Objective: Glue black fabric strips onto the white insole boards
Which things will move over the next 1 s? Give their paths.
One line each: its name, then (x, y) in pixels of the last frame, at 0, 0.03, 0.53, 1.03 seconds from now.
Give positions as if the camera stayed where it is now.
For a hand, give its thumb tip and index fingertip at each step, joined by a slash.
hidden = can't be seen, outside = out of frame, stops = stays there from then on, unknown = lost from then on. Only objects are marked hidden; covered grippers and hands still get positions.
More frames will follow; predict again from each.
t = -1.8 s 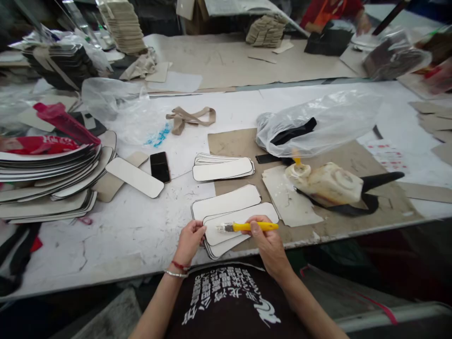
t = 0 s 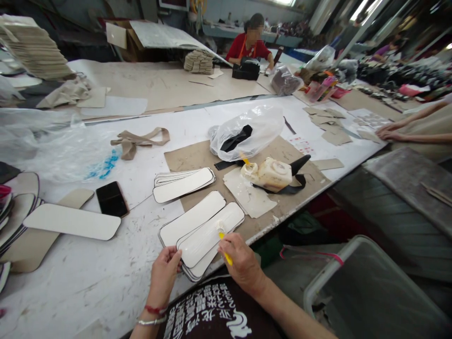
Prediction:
yellow-handled glue brush: (225, 250) (222, 254) (225, 241) (272, 207)
right hand: (224, 250)/(220, 248) (221, 254)/(217, 252) (224, 244)/(220, 242) (270, 207)/(267, 205)

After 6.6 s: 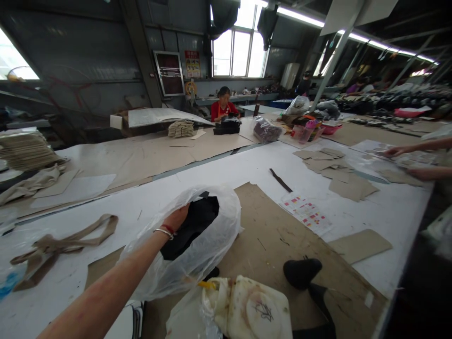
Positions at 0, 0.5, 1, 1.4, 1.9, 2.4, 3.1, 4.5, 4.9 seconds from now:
bunch of black fabric strips: (191, 221) (181, 216) outside hidden hidden hidden hidden hidden hidden
left hand: (189, 202)/(191, 197) (186, 192)/(194, 199) (178, 315)/outside unknown

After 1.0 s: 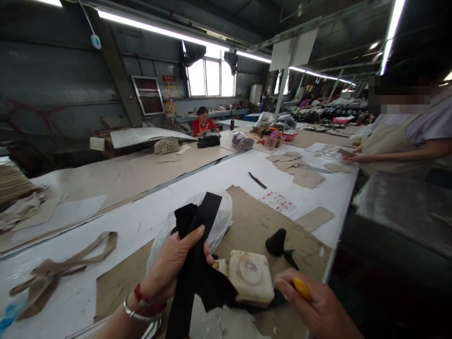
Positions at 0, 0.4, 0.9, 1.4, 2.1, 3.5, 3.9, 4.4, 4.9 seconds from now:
yellow-handled glue brush: (302, 288) (267, 281) (286, 285) (270, 296) outside hidden outside outside outside
bunch of black fabric strips: (194, 259) (234, 321) (231, 319) (228, 318) outside hidden hidden hidden outside
black fabric strip: hidden hidden hidden (242, 270) outside hidden outside outside outside
left hand: (204, 225)/(207, 248) (253, 296)/(251, 312) unknown
right hand: (280, 283)/(279, 296) (248, 295)/(246, 289) (269, 319)/(261, 306) (243, 271)/(253, 277) outside unknown

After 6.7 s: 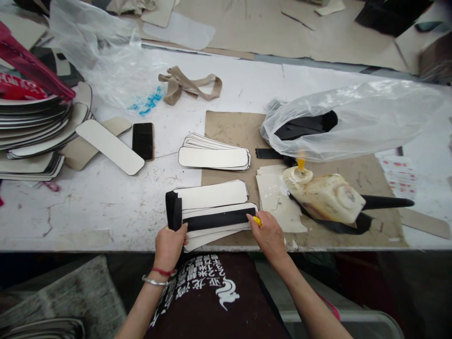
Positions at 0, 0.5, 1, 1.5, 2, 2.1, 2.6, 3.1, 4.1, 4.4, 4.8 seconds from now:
yellow-handled glue brush: (258, 222) (257, 222) (265, 219) (261, 218) (265, 218) (266, 219) (276, 238) (274, 236) (293, 270) (301, 270) (296, 259)
white insole board: (220, 218) (220, 218) (220, 218) (220, 218) (217, 223) (217, 222) (216, 226) (217, 228) (218, 239) (221, 233) (218, 226)
bunch of black fabric strips: (174, 214) (173, 214) (176, 212) (167, 218) (171, 223) (173, 225) (153, 218) (146, 224) (148, 234) (150, 230) (151, 224)
black fabric strip: (220, 219) (219, 220) (220, 219) (222, 220) (218, 221) (218, 220) (218, 222) (220, 224) (217, 230) (220, 225) (217, 220)
left hand: (187, 223)/(185, 234) (186, 225)/(185, 233) (187, 224)/(186, 236) (183, 229)/(176, 232) (180, 231)/(175, 228) (180, 230)/(175, 228) (175, 231)/(168, 233) (169, 231)/(167, 240) (170, 244)/(166, 248) (177, 243)/(174, 235) (178, 238)/(175, 224)
right hand: (249, 217)/(256, 223) (249, 217)/(256, 223) (248, 216)/(263, 220) (246, 216)/(260, 215) (249, 217)/(260, 217) (251, 216)/(260, 217) (258, 223)/(263, 227) (257, 229)/(262, 231) (281, 245)/(275, 241) (291, 244)/(291, 246) (277, 231)/(278, 236)

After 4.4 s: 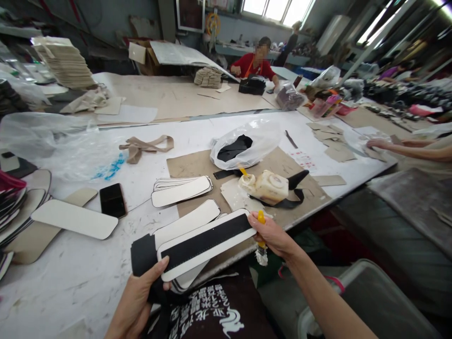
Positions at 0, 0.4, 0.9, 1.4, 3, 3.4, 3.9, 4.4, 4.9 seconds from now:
yellow-handled glue brush: (261, 235) (260, 232) (250, 231) (233, 230) (228, 226) (205, 241) (228, 237) (227, 247) (227, 247)
white insole board: (206, 244) (204, 243) (208, 235) (192, 242) (115, 253) stops
bunch of black fabric strips: (144, 260) (143, 257) (133, 263) (118, 277) hidden (150, 254) (151, 256) (153, 259) (154, 261)
black fabric strip: (206, 243) (204, 242) (209, 234) (193, 241) (115, 253) stops
left hand: (170, 257)/(167, 260) (170, 255)/(165, 253) (156, 255)/(158, 250) (140, 264)/(143, 267) unknown
right hand: (247, 220)/(253, 225) (241, 219)/(245, 225) (235, 217)/(244, 223) (221, 214)/(229, 221) (228, 207)/(221, 217) (209, 230)/(205, 239) (225, 237)/(225, 238) (224, 246)/(221, 244) (222, 249)/(220, 248)

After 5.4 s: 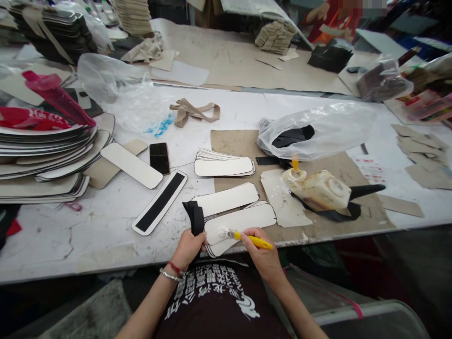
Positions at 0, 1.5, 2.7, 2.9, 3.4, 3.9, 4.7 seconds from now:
yellow-handled glue brush: (247, 238) (262, 240) (246, 225) (265, 217) (310, 212) (241, 230) (214, 228)
bunch of black fabric strips: (195, 219) (193, 221) (197, 224) (200, 227) (185, 230) (191, 225) (189, 224)
black fabric strip: hidden hidden (221, 217) (239, 212) (280, 216) (234, 229) (211, 234)
left hand: (207, 233)/(206, 243) (208, 232)/(205, 243) (217, 236)/(216, 244) (218, 243)/(216, 251) (206, 237)/(201, 237) (204, 236)/(204, 239) (203, 232)/(204, 240)
right hand: (242, 236)/(242, 240) (262, 237)/(258, 237) (230, 209)/(234, 218) (257, 195)/(254, 197) (288, 218)/(302, 224) (243, 231)/(236, 229) (215, 230)/(216, 230)

